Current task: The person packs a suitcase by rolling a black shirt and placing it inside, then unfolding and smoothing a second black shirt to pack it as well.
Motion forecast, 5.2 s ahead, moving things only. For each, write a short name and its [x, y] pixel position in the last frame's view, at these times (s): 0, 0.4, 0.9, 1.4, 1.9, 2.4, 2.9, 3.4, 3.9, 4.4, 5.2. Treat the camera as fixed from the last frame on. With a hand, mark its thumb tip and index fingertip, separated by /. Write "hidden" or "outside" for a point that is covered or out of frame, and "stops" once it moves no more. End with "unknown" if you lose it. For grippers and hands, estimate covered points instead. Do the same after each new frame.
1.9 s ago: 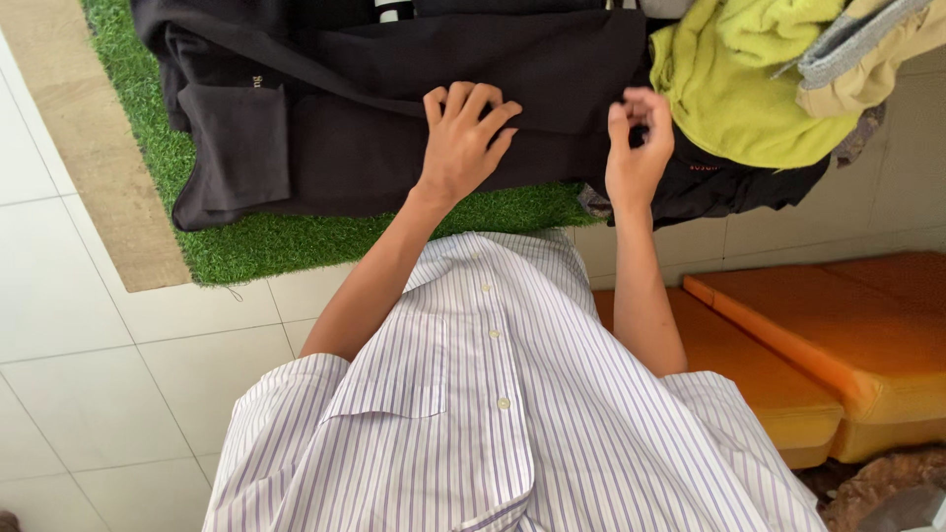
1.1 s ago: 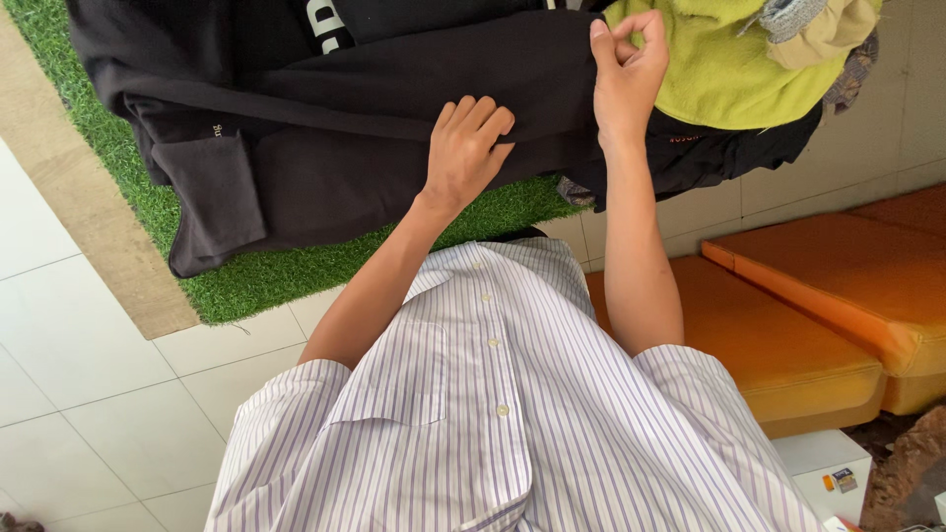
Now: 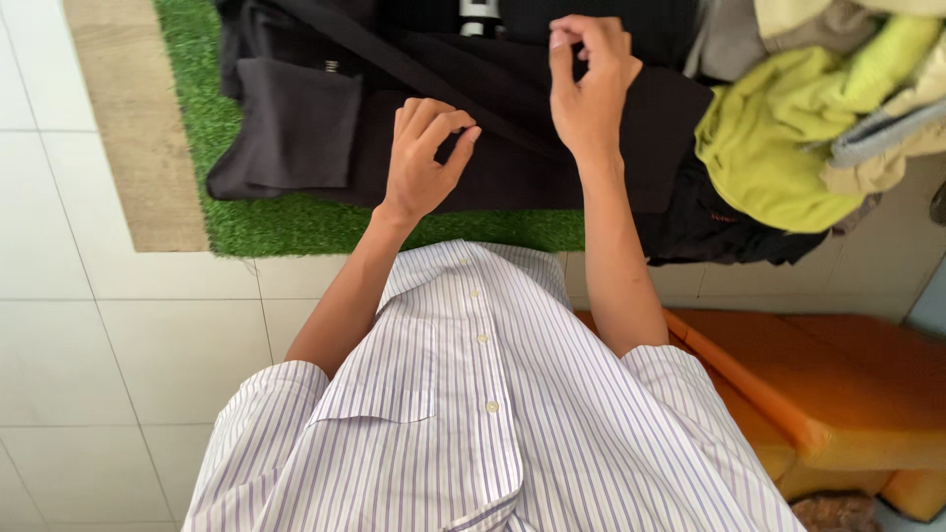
black trousers: [473, 111] [449, 110] [391, 104] [431, 111] [433, 121] [426, 118] [437, 113] [427, 112] [446, 103] [407, 97] [413, 111]
left hand: [478, 130]/[472, 127] [340, 82]/[351, 85] [266, 72]/[321, 72] [246, 38]/[280, 45] [252, 61]/[226, 57] [433, 185]/[428, 178] [386, 107]/[400, 122] [379, 109]/[365, 102] [298, 93]/[311, 94] [208, 102]/[218, 85] [207, 174]/[226, 133]
right hand: [552, 35]/[550, 29] outside [344, 28]/outside [361, 212]/[316, 177] [378, 226]/[354, 197] [465, 140]/[460, 119] [561, 123]/[558, 112] [659, 122]/[649, 107] [695, 61]/[670, 62] [681, 80]/[678, 81] [670, 116]/[682, 120]

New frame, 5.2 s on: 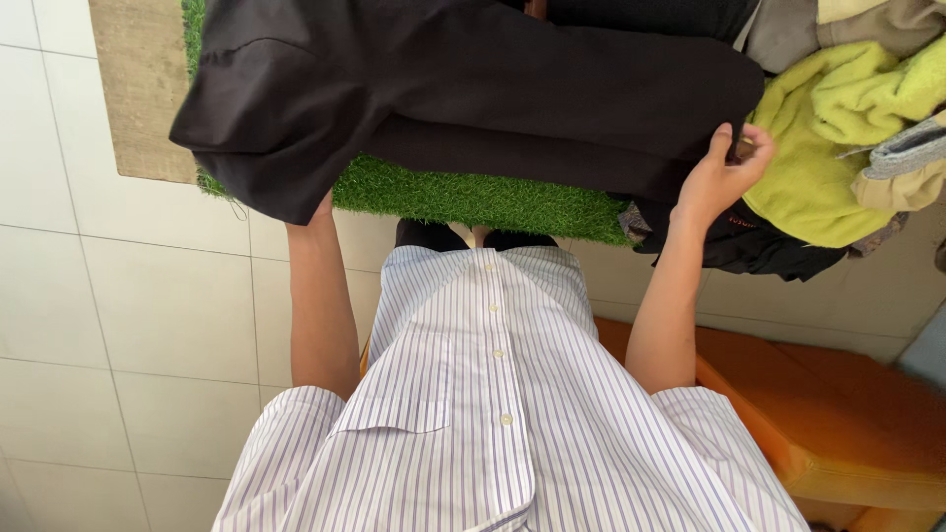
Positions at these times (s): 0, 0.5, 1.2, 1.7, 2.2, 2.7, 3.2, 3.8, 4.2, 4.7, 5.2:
black trousers: [473, 92] [491, 92] [518, 93] [516, 89] [506, 78] [486, 84] [516, 102] [599, 117] [617, 120] stops
left hand: [246, 135]/[269, 94] [262, 145]/[289, 109] [279, 35]/[296, 52] outside [364, 8]/outside [395, 42]/outside [602, 157]/[616, 113] [718, 168]/[718, 156] [697, 191]/[692, 167] [730, 161]/[735, 153] [718, 181]/[723, 175]
right hand: [731, 125]/[742, 130] [588, 79]/[594, 56] [355, 122]/[341, 63] [355, 129]/[337, 80] [405, 72]/[429, 11] [581, 103]/[621, 58] [728, 139]/[752, 128] [728, 138]/[694, 128] [903, 153]/[835, 98] [867, 143]/[771, 138] [850, 123]/[802, 104]

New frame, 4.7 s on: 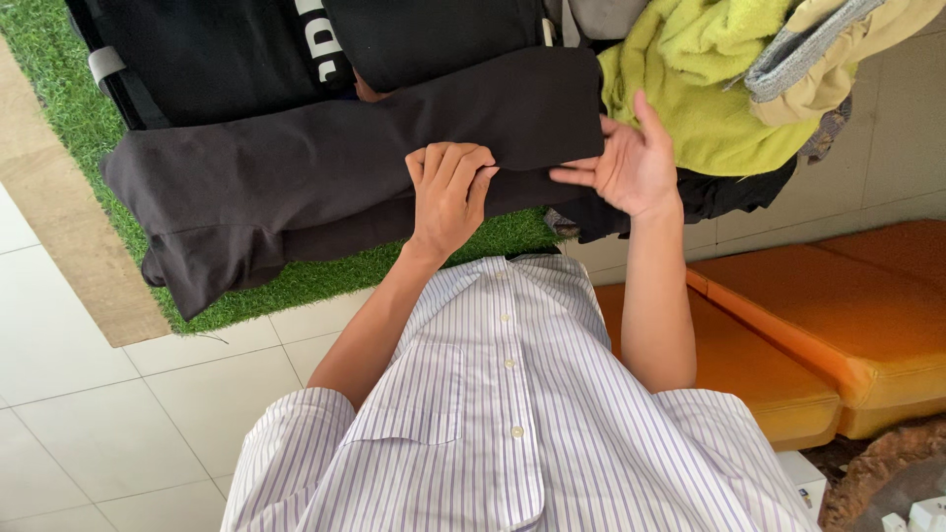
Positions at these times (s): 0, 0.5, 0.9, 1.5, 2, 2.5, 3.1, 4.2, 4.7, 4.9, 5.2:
black trousers: [362, 166] [364, 164] [355, 164] [332, 157] [356, 141] [363, 146] [338, 152] [320, 151] [328, 152] [326, 149] [305, 150]
left hand: [495, 167]/[491, 160] [502, 186]/[499, 180] [498, 175]/[490, 151] [475, 158]/[463, 114] [348, 190]/[344, 178] [249, 233]/[223, 222] [210, 242]/[232, 238] [193, 234]/[196, 210] [182, 197]/[191, 208] [176, 184]/[188, 202] [142, 182]/[164, 182]
right hand: [640, 94]/[565, 112] [612, 81]/[575, 70] [594, 83]/[597, 66] [570, 77]/[574, 81] [569, 77]/[577, 70] [322, 217]/[313, 199] [301, 228]/[289, 204] [287, 188]/[265, 140] [257, 145]/[267, 143] [247, 142]/[263, 144] [247, 163]/[265, 163]

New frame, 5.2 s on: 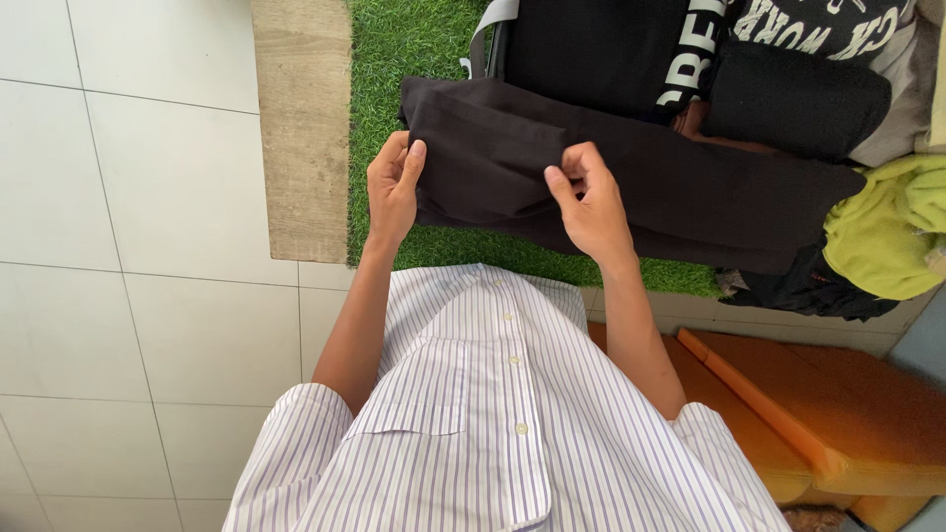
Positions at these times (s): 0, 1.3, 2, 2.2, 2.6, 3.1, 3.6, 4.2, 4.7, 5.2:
black trousers: [628, 180] [623, 173] [651, 205] [655, 200] [616, 186] [586, 175] [603, 176] [595, 168] [585, 167] [563, 159]
left hand: [420, 144]/[430, 150] [436, 134]/[425, 103] [530, 209]/[525, 160] [533, 206]/[540, 159] [621, 228]/[630, 182] [688, 233]/[690, 184] [697, 224]/[701, 187] [617, 170]/[636, 148] [583, 160]/[570, 124] [524, 139]/[517, 110]
right hand: [548, 168]/[559, 173] [559, 154]/[547, 143] [547, 229]/[570, 186] [596, 236]/[615, 196] [701, 234]/[737, 203] [788, 198]/[797, 185] [797, 192]/[838, 178] [637, 199]/[664, 155] [628, 197]/[635, 167] [668, 164]/[707, 143]

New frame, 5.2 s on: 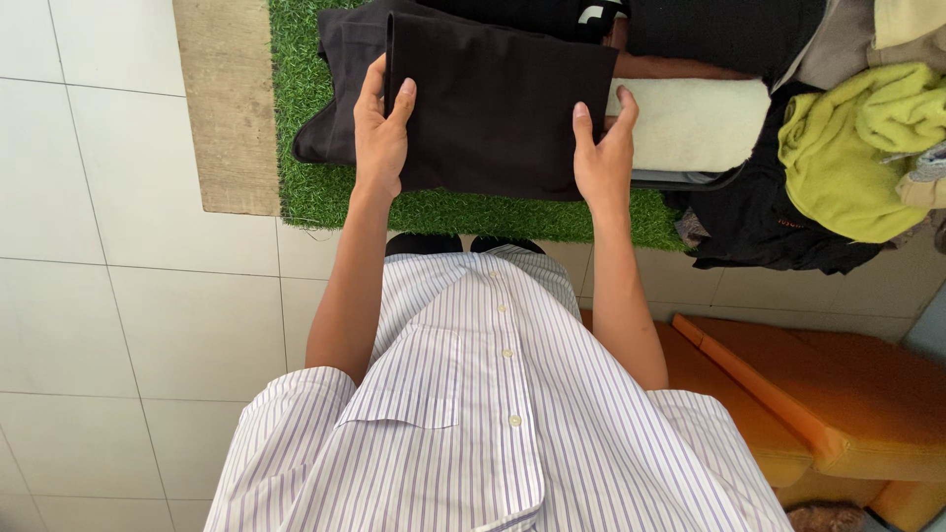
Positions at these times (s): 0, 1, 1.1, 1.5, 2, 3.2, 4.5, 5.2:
black trousers: [466, 106] [535, 109] [526, 108] [531, 110] [517, 113] [502, 109] [494, 128] [494, 132]
left hand: [412, 80]/[406, 52] [527, 96]/[502, 50] [523, 98]/[499, 49] [491, 86]/[473, 43] [600, 137]/[595, 84] [540, 106]/[532, 54] [540, 112]/[535, 70] [659, 93]/[648, 90]
right hand: [578, 110]/[622, 88] [680, 102]/[709, 79] [672, 108]/[712, 82] [598, 122]/[642, 78] [582, 132]/[616, 84] [610, 91]/[627, 58] [593, 229]/[629, 215] [609, 227]/[616, 238]

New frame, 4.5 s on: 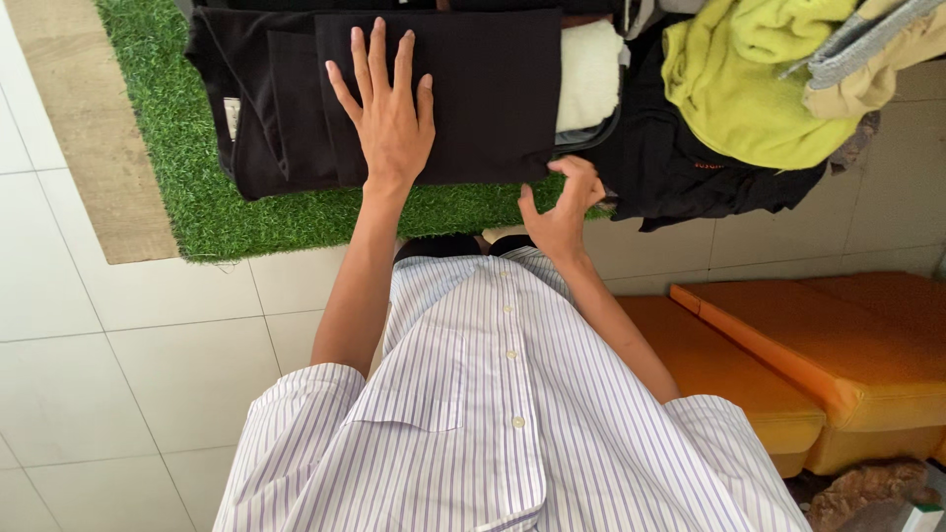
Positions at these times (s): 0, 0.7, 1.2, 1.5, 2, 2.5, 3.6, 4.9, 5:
black trousers: [387, 100] [391, 106] [383, 106] [380, 106] [400, 106] [385, 105] [395, 121] [404, 118] [404, 117]
left hand: [428, 74]/[410, 32] [556, 30]/[541, 30] unknown
right hand: [524, 187]/[553, 164] [540, 182]/[548, 191] [540, 190]/[551, 186] [543, 138]/[568, 114] [528, 112]/[567, 78] [476, 136]/[502, 67] [457, 206]/[457, 209] [510, 212]/[521, 227] [517, 212]/[525, 224]

